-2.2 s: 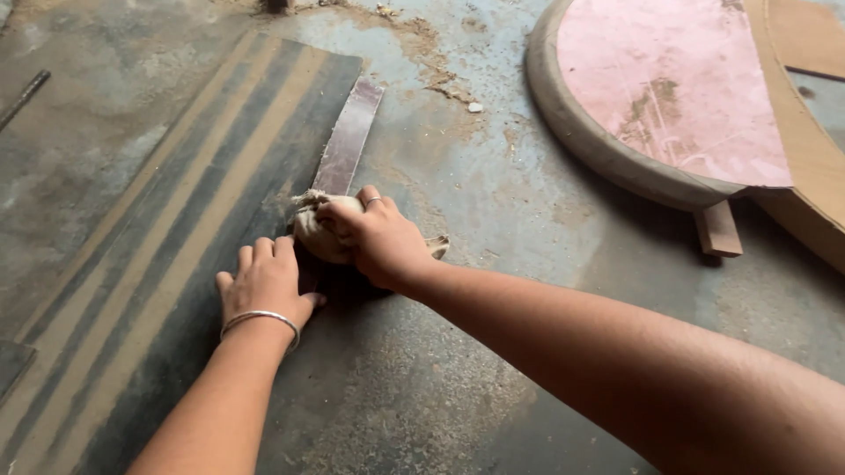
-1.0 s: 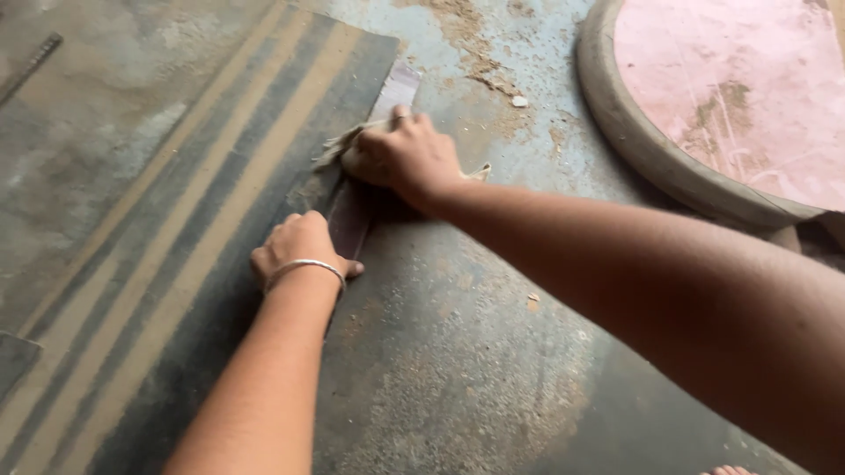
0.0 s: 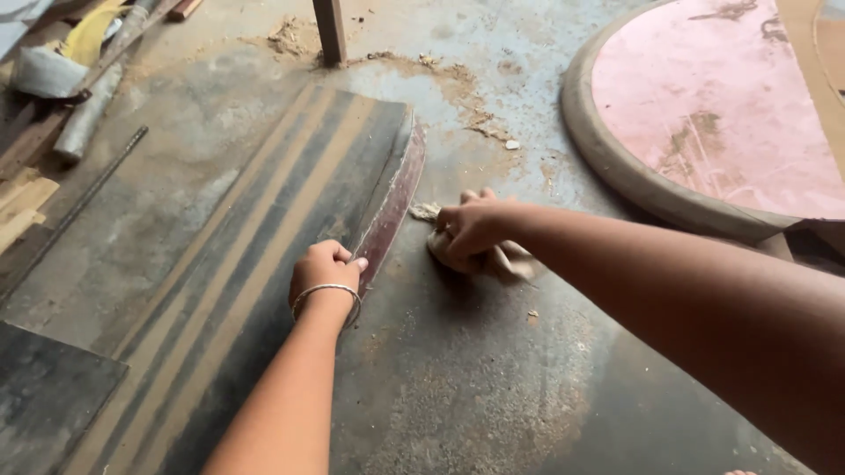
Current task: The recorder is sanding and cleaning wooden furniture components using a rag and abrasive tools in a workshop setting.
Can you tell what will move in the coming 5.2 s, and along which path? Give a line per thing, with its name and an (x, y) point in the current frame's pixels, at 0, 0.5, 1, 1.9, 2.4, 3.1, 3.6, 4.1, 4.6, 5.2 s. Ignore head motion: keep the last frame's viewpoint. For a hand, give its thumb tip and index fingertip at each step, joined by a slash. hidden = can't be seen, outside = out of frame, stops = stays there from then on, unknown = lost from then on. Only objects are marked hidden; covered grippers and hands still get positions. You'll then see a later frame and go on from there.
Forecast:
beige cloth rag: (473, 252) (499, 266) (499, 266) (499, 266) (499, 266) (499, 266) (499, 266) (499, 266) hidden hidden
long maroon strip: (380, 237) (379, 202) (309, 167) (219, 180) (228, 188) (145, 215) (76, 207) outside outside outside
left hand: (365, 265)/(351, 266) (357, 219)/(347, 222) (269, 199)/(269, 195) (150, 239)/outside (150, 275)/(127, 272) (91, 289)/(101, 274) outside/(5, 301) outside outside outside
right hand: (454, 255)/(440, 230) (415, 181)/(404, 170) (339, 132)/(347, 138) (249, 143)/(263, 151) (249, 148)/(263, 151) (172, 200)/(153, 196) (131, 198)/(77, 187) (71, 230)/outside (63, 250)/(2, 202) (28, 257)/outside

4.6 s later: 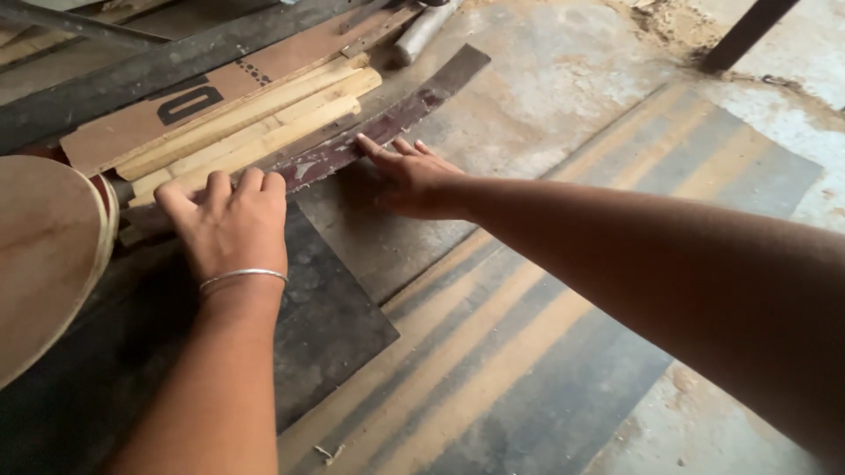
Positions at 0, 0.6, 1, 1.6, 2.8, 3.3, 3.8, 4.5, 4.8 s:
long maroon strip: (330, 156) (304, 152) (300, 166) (296, 158) (287, 173) (292, 193) (300, 185) (306, 172) (313, 176)
left hand: (254, 194)/(265, 197) (226, 210)/(237, 220) (240, 235)/(234, 222) (235, 236)/(230, 213) (232, 242)/(198, 192) (249, 238)/(235, 207) (255, 227)/(235, 200) (279, 226)/(283, 194) (293, 226)/(284, 191)
right hand: (379, 201)/(358, 132) (353, 195)/(329, 119) (336, 199)/(314, 146) (327, 206)/(320, 150) (323, 231)/(305, 163) (316, 227)/(288, 179) (326, 215)/(321, 165) (340, 200)/(347, 172) (342, 220)/(375, 216)

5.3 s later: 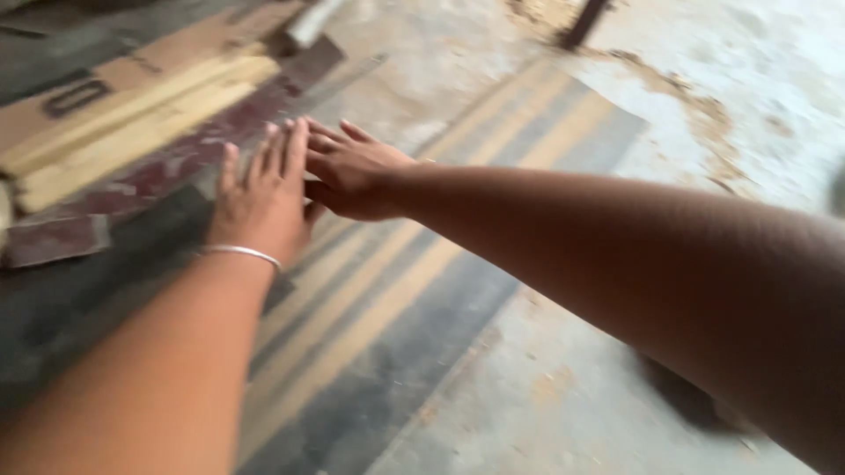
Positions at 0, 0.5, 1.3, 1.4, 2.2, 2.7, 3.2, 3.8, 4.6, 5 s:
beige cloth rag: hidden (717, 368) (717, 368) (717, 368) (707, 380) (781, 310) outside outside outside outside
left hand: (323, 200)/(294, 117) (478, 192)/(463, 109) (639, 263)/(632, 188) (643, 290)/(636, 204) (599, 301)/(571, 244) (681, 242)/(679, 226) (806, 205)/(791, 182) outside outside/(786, 247) outside/(766, 261)
right hand: (294, 192)/(279, 144) (450, 190)/(434, 140) (625, 256)/(588, 215) (631, 276)/(590, 228) (670, 367)/(611, 260) (734, 291)/(700, 240) outside outside outside outside

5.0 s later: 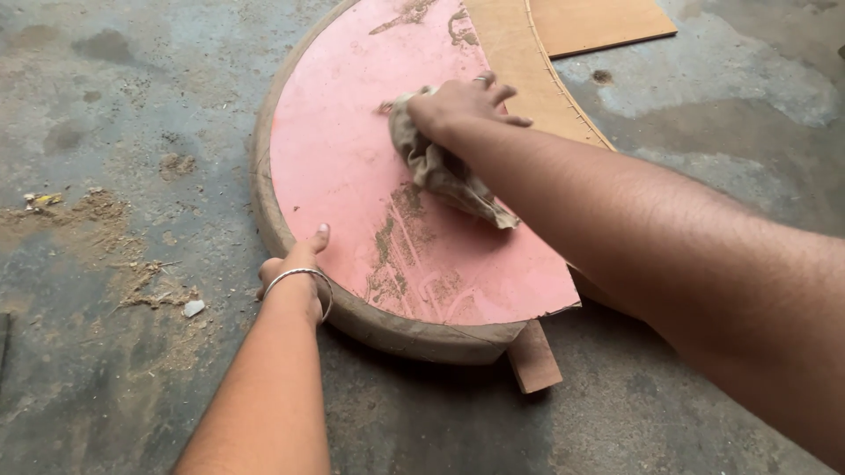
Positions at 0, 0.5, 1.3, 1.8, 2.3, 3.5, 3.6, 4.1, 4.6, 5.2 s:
beige cloth rag: (438, 161) (454, 154) (437, 156) (444, 196) (430, 227) (209, 408) (195, 424) (228, 443) outside outside
pink semicircular wooden panel: (389, 185) (388, 184) (376, 204) (362, 225) (340, 266) (100, 461) (85, 472) outside outside outside
left hand: (328, 227)/(278, 271) (310, 238)/(279, 265) (269, 264)/(263, 275) (266, 293)/(250, 302) (230, 329)/(246, 338) outside outside outside outside outside
right hand: (418, 99)/(464, 101) (446, 97)/(474, 106) (434, 92)/(457, 109) (432, 147)/(431, 160) (434, 156)/(448, 168) (183, 369)/(235, 325) (172, 383)/(220, 340) (191, 384)/(221, 385) (196, 443)/(210, 448) outside

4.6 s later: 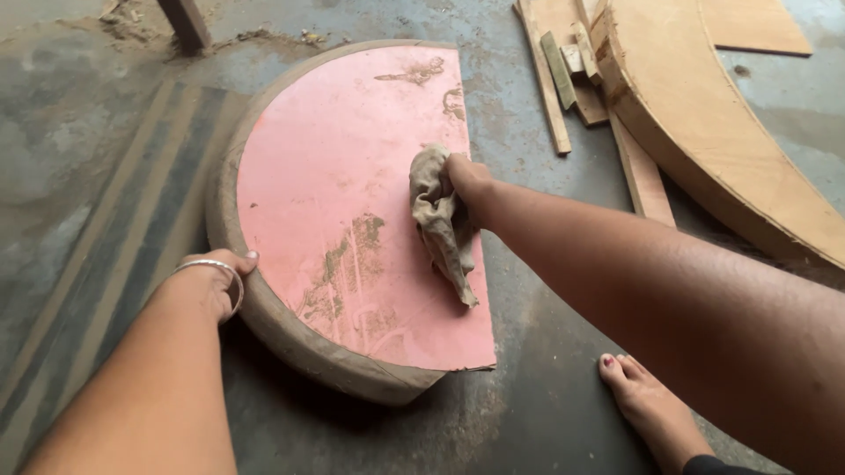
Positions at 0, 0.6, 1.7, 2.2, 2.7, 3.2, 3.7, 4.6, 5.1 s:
beige cloth rag: (440, 222) (427, 272) (407, 234) (296, 212) (301, 219) (296, 249) (301, 268) (271, 274) (279, 281)
pink semicircular wooden panel: (357, 214) (341, 261) (338, 272) (343, 277) (343, 277) (343, 277) (343, 277) (343, 277) (331, 287)
left hand: (255, 252)/(242, 263) (229, 298)/(205, 310) (240, 279)/(175, 243) (267, 219)/(242, 192) (289, 247)/(253, 191) (312, 243)/(249, 222) (315, 270)/(236, 238) (238, 334)/(162, 302) (246, 403)/(200, 338)
right hand: (447, 176)/(444, 190) (424, 230)/(416, 253) (351, 202)/(372, 194) (266, 197)/(258, 144) (270, 208)/(229, 154) (262, 240)/(221, 191) (238, 260)/(210, 228) (223, 313)/(176, 296) (235, 285)/(249, 283)

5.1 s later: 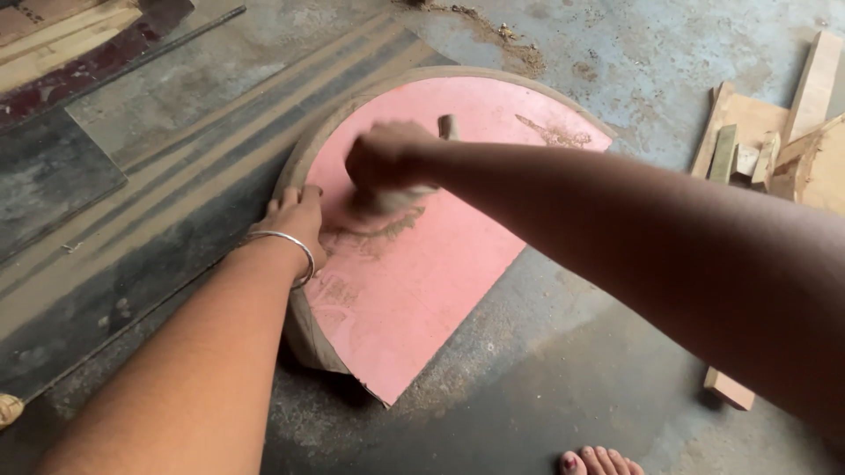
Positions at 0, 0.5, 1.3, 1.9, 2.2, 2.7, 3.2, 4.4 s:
beige cloth rag: (389, 187) (390, 169) (389, 125) (420, 111) (369, 126) (376, 123) (448, 93) (450, 85)
left hand: (313, 255)/(315, 190) (307, 261)/(291, 195) (360, 234)/(280, 183) (378, 230)/(300, 157) (379, 238)/(314, 151) (384, 244)/(340, 161) (373, 244)/(356, 137) (438, 201)/(414, 131)
right hand: (360, 169)/(369, 175) (359, 225)/(336, 225) (336, 131)/(326, 113) (385, 89)/(386, 50) (329, 140)/(319, 111) (331, 144)/(317, 116) (427, 83)/(428, 49) (432, 115)/(416, 65)

